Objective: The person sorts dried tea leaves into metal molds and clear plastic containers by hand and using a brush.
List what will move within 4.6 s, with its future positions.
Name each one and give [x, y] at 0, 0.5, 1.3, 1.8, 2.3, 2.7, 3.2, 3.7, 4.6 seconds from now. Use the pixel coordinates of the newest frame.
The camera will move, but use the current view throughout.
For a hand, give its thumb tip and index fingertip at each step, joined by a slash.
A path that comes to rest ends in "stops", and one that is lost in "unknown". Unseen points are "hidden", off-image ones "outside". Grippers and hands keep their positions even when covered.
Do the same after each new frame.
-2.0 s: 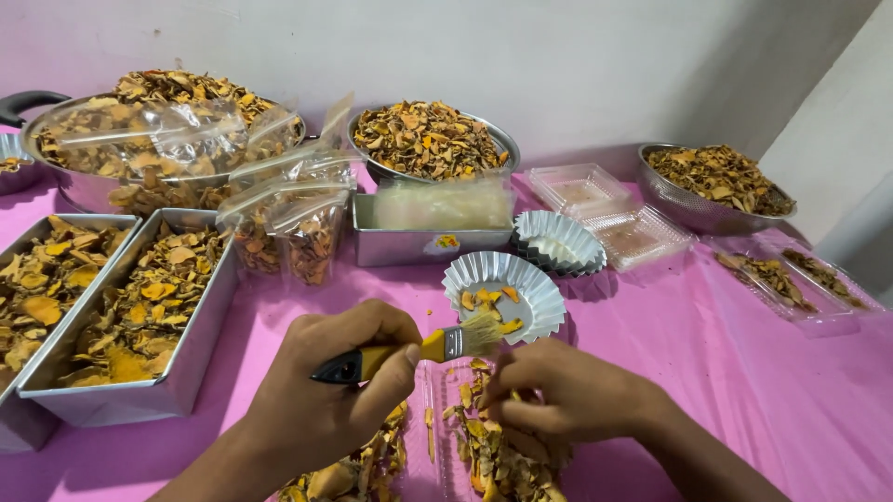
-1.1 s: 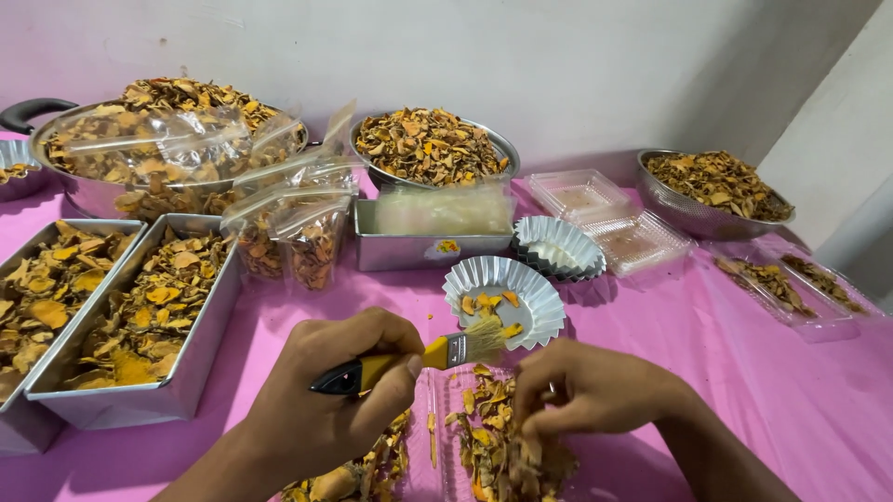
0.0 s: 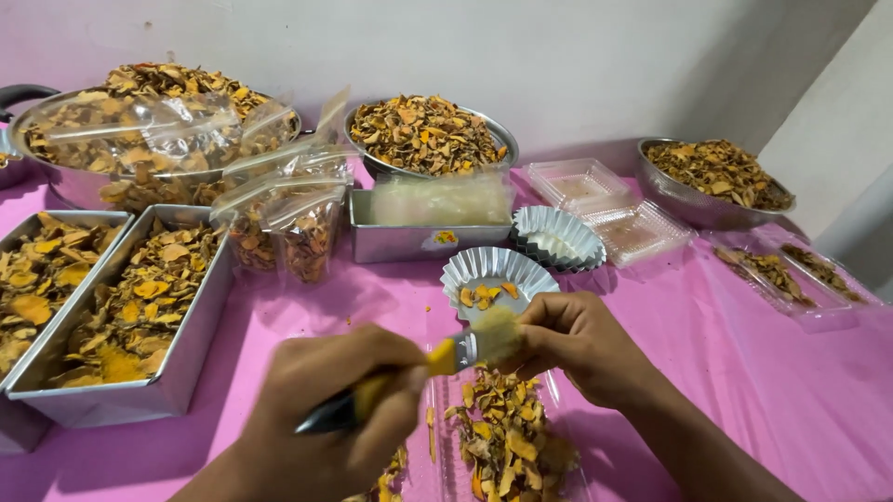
yellow and black paintbrush: [416, 372] [407, 372] [371, 331] [391, 336] [377, 345] [387, 352] [390, 358] [413, 377] [399, 382]
dried yellow-brown slice: [508, 351] [500, 356] [491, 361] [501, 364] [508, 295] hidden hidden hidden hidden
broad dried yellow slice: hidden hidden hidden hidden hidden [554, 456] [553, 447] [509, 358] [502, 339]
left hand: [411, 393]/[423, 399] [398, 390]/[406, 395] [368, 333]/[376, 354] [390, 336]/[395, 353] [387, 334]/[385, 350] [387, 353]/[396, 364] [392, 363]/[398, 367] [408, 393]/[416, 396] [401, 387]/[407, 398]
right hand: [511, 338]/[517, 344] [507, 349]/[505, 353] [510, 389]/[506, 378] [507, 388]/[508, 377] [524, 316]/[529, 316] [550, 425]/[547, 428] [576, 444]/[570, 433] [518, 373]/[516, 382] [520, 352]/[521, 366]

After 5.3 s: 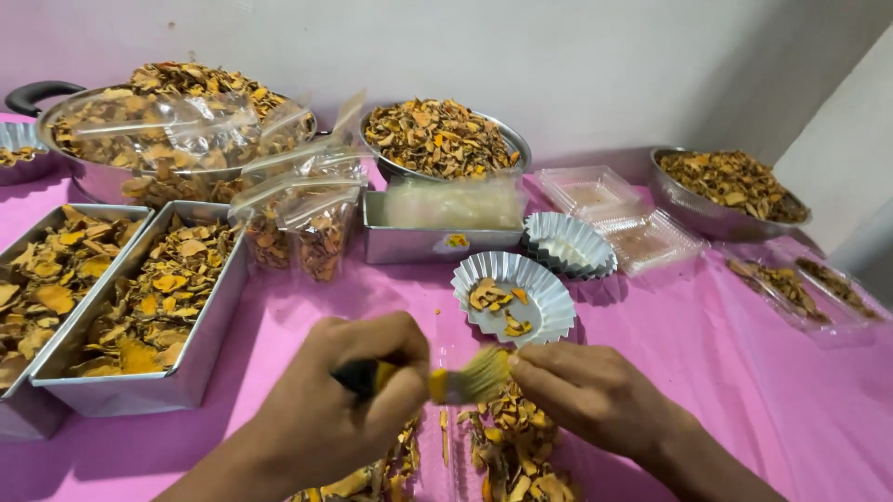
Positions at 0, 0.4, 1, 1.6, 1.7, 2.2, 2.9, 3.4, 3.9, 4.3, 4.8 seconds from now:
yellow and black paintbrush: [424, 382] [385, 352] [402, 375] [413, 394] [394, 367] [405, 371] [408, 377] [405, 369] [416, 376] [439, 386] [420, 377]
broad dried yellow slice: [504, 361] [504, 355] [519, 350] [510, 332] [532, 289] [527, 313] [527, 313] hidden hidden hidden hidden
dried yellow-brown slice: hidden hidden hidden hidden hidden hidden hidden [528, 330] [514, 337] [508, 337] [501, 369]
left hand: [409, 367]/[417, 389] [384, 356]/[389, 373] [389, 378]/[397, 390] [416, 379]/[415, 400] [404, 362]/[404, 381] [403, 369]/[409, 384] [403, 380]/[412, 388] [400, 381]/[414, 383] [416, 387]/[422, 400] [419, 384]/[429, 395] [411, 355]/[418, 376]
right hand: [519, 380]/[518, 366] [522, 370]/[524, 357] [532, 362]/[537, 359] [539, 344]/[529, 346] [560, 308]/[558, 319] [534, 446]/[520, 431] [525, 438]/[517, 431] [533, 353]/[533, 357] [528, 345]/[531, 355] [524, 349]/[523, 353] [525, 391]/[520, 375]

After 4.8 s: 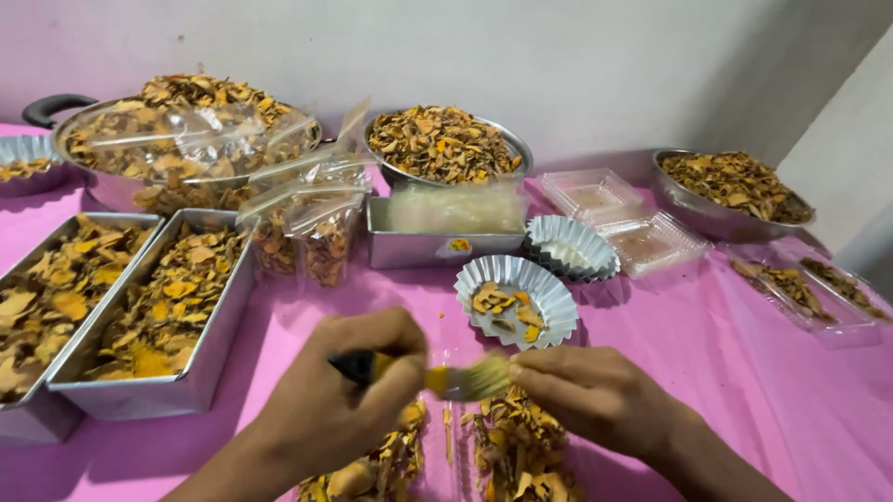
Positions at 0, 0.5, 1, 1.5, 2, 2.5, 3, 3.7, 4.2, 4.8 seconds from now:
yellow and black paintbrush: [421, 376] [429, 360] [414, 351] [426, 388] [424, 388] [418, 363] [423, 370] [441, 376] [436, 373] [447, 384]
dried yellow-brown slice: [502, 370] [525, 312] hidden hidden hidden hidden hidden hidden hidden hidden
small dried orange slice: hidden hidden hidden [523, 391] [532, 339] [556, 381] [547, 380] [531, 305] hidden hidden
dried yellow-brown slice: hidden hidden hidden hidden hidden hidden hidden hidden [512, 382] [523, 359]
left hand: [413, 355]/[420, 376] [430, 349]/[433, 363] [424, 347]/[422, 360] [422, 395]/[435, 398] [433, 396]/[433, 405] [421, 367]/[424, 365] [424, 381]/[430, 374] [448, 391]/[451, 385] [447, 382]/[444, 381] [441, 403]/[452, 393]
right hand: [526, 392]/[521, 375] [543, 321]/[532, 317] [565, 485]/[566, 471] [537, 391]/[536, 410] [532, 351]/[541, 370] [541, 325]/[541, 316] [546, 379]/[574, 394] [541, 304]/[532, 305] [526, 391]/[528, 390] [518, 364]/[520, 374]

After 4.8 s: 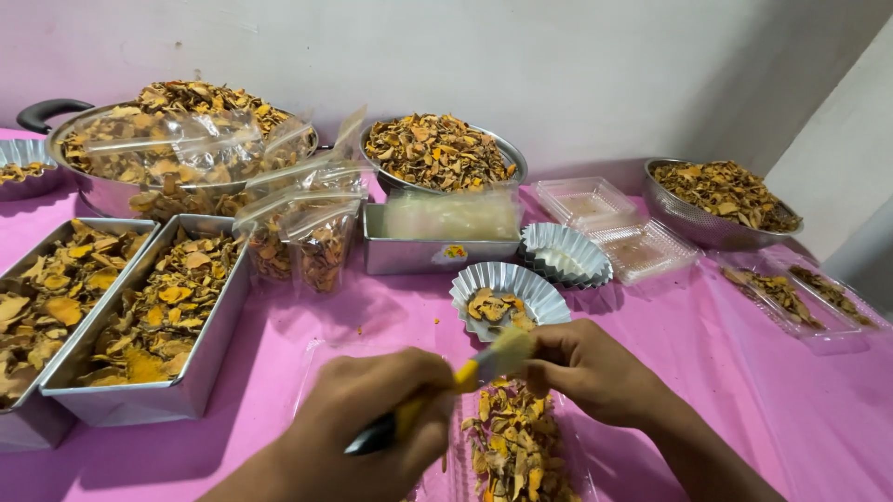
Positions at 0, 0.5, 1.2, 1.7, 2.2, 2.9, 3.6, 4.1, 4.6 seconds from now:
yellow and black paintbrush: [444, 389] [424, 378] [426, 395] [416, 386] [418, 389] [402, 396] [399, 371] [411, 383] [407, 393]
dried yellow-brown slice: [518, 365] [508, 355] [508, 322] hidden hidden hidden hidden hidden hidden
small dried brown slice: hidden hidden hidden hidden [482, 440] [504, 372] hidden hidden hidden
left hand: [438, 408]/[448, 398] [419, 395]/[428, 395] [437, 400]/[429, 406] [416, 398]/[418, 394] [418, 402]/[420, 397] [410, 401]/[409, 415] [394, 381]/[401, 385] [406, 392]/[416, 389] [398, 401]/[410, 399]
right hand: [513, 370]/[515, 380] [518, 360]/[506, 360] [510, 330]/[503, 325] [509, 425]/[494, 414] [486, 442]/[485, 442] [510, 381]/[507, 380] [535, 414]/[524, 408] [508, 454]/[488, 432] [514, 389]/[509, 400]

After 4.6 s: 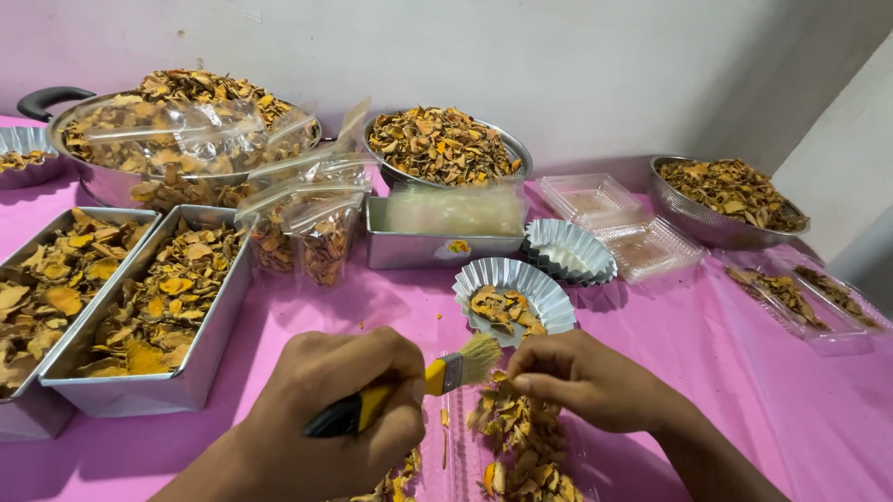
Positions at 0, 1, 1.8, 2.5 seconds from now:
yellow and black paintbrush: [407, 389] [408, 369] [415, 366] [413, 386]
dried yellow-brown slice: [502, 382] [516, 345] hidden hidden
left hand: [398, 397]/[411, 395] [411, 373]/[417, 382] [407, 375]/[416, 377] [409, 397]/[417, 398]
right hand: [515, 386]/[511, 397] [525, 344]/[516, 348] [506, 392]/[488, 386] [502, 386]/[500, 384]

